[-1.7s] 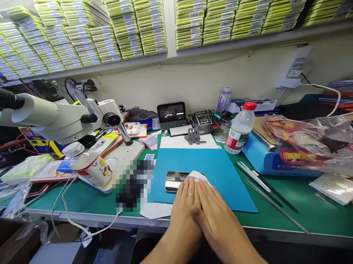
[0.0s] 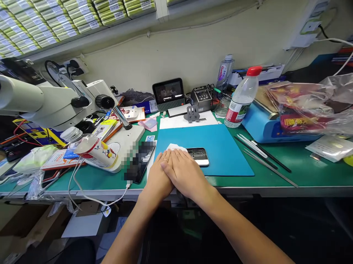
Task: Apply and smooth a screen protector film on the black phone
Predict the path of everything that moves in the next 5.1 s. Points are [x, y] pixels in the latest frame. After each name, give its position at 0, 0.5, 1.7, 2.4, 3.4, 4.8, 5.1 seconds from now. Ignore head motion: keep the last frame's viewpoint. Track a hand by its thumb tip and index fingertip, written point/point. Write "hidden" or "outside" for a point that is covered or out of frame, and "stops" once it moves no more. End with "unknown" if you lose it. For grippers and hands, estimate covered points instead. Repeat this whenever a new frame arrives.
white cleaning wipe: [175, 150] [196, 153] [180, 150] [179, 155] [197, 154] [196, 136] [196, 136]
left hand: [174, 172]/[177, 157] [200, 172]/[198, 155] [178, 170]/[179, 154] [181, 177]/[181, 159] [201, 174]/[199, 156] [174, 166]/[163, 139] [176, 166]/[162, 138]
right hand: [163, 167]/[169, 154] [187, 170]/[188, 154] [167, 166]/[171, 151] [166, 175]/[170, 160] [186, 170]/[187, 156] [176, 146]/[173, 149] [173, 147]/[172, 150]

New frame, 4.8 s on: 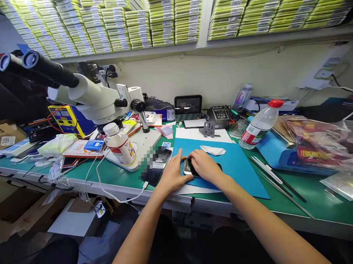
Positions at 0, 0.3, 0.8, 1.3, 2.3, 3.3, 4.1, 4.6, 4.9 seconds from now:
left hand: [191, 176]/[182, 147] [192, 176]/[182, 147] [193, 176]/[181, 148] [193, 176]/[183, 151] [193, 175]/[183, 150] [194, 175]/[189, 154] [193, 176]/[188, 157] [192, 176]/[190, 158] [193, 176]/[190, 159]
right hand: [194, 157]/[189, 159] [191, 157]/[188, 160] [190, 156]/[189, 163] stops

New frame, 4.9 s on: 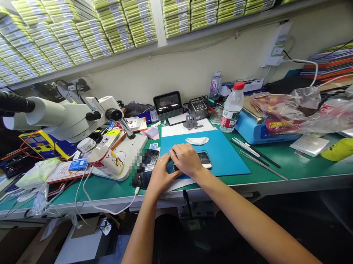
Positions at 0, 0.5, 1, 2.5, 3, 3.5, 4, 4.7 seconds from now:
white cleaning wipe: [197, 141] [197, 141] [197, 139] [188, 158] [176, 156] [193, 161] [206, 156] [180, 157]
clear screen protector with black border: [192, 161] [187, 155] [191, 131] [188, 143] stops
left hand: [181, 169]/[176, 154] [178, 164]/[171, 151] [185, 138]/[174, 122] [167, 162]/[172, 148] [169, 162]/[173, 153] [217, 176]/[201, 157] [223, 164]/[208, 152] [191, 172]/[182, 158]
right hand: [172, 149]/[173, 155] [206, 133]/[204, 132] [199, 146]/[198, 146] [193, 171]/[187, 152] [163, 184]/[162, 158] [190, 182]/[186, 159] [197, 177]/[190, 154] [176, 184]/[165, 164]

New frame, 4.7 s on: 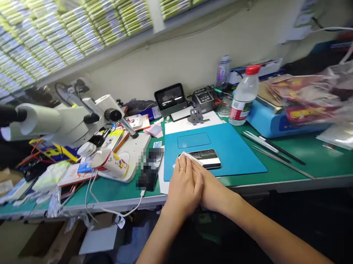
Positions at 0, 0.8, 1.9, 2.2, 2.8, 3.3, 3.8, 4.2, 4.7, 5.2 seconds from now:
white cleaning wipe: [185, 158] [203, 149] [191, 165] [213, 163] [196, 153] [179, 161] [211, 161] [206, 151] [181, 155] [189, 164]
left hand: [198, 174]/[188, 159] [220, 162]/[202, 148] [203, 189]/[191, 165] [240, 195]/[215, 165] [215, 164]/[200, 150] [193, 180]/[180, 161] [234, 188]/[211, 162] [226, 165]/[209, 150] [193, 170]/[183, 154] [210, 191]/[192, 166]
right hand: [183, 186]/[170, 166] [204, 170]/[197, 147] [188, 192]/[176, 168] [211, 190]/[200, 163] [192, 174]/[184, 150] [177, 185]/[166, 164] [206, 183]/[199, 159] [201, 173]/[195, 149] [178, 177]/[169, 156] [188, 190]/[178, 168]

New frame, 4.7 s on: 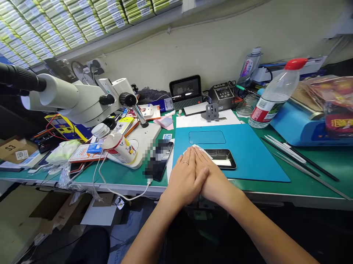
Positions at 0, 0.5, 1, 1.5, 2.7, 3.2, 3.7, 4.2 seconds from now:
white cleaning wipe: [195, 150] [202, 161] [225, 152] [195, 147] [224, 146] [196, 148] [203, 158] [222, 150]
left hand: [206, 167]/[196, 150] [224, 191]/[205, 163] [255, 176]/[229, 153] [208, 165]/[197, 148] [241, 163]/[225, 147] [205, 169]/[195, 150] [228, 187]/[208, 160] [251, 171]/[230, 150]
right hand: [187, 172]/[182, 149] [196, 186]/[190, 162] [215, 177]/[214, 152] [186, 170]/[182, 147] [212, 168]/[211, 143] [186, 171]/[182, 150] [201, 182]/[194, 159] [217, 174]/[217, 150]

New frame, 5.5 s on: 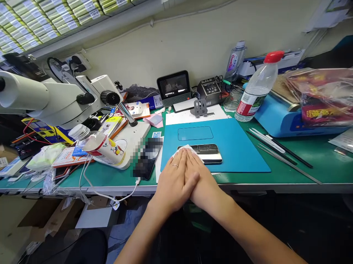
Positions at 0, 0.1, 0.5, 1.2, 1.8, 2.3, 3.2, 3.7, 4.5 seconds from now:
white cleaning wipe: [184, 150] [185, 145] [183, 149] [183, 148] [181, 150] [180, 149] [209, 154] [190, 145] [212, 154]
left hand: [196, 170]/[188, 150] [193, 162]/[185, 147] [197, 169]/[186, 150] [192, 168]/[184, 150] [192, 168]/[183, 150] [194, 168]/[181, 151] [241, 179]/[216, 152] [201, 160]/[193, 144] [237, 183]/[215, 155]
right hand: [179, 172]/[175, 151] [177, 169]/[173, 148] [179, 171]/[174, 151] [177, 170]/[172, 151] [175, 173]/[169, 151] [175, 174]/[167, 152] [208, 176]/[205, 155] [181, 166]/[177, 143] [206, 177]/[202, 152]

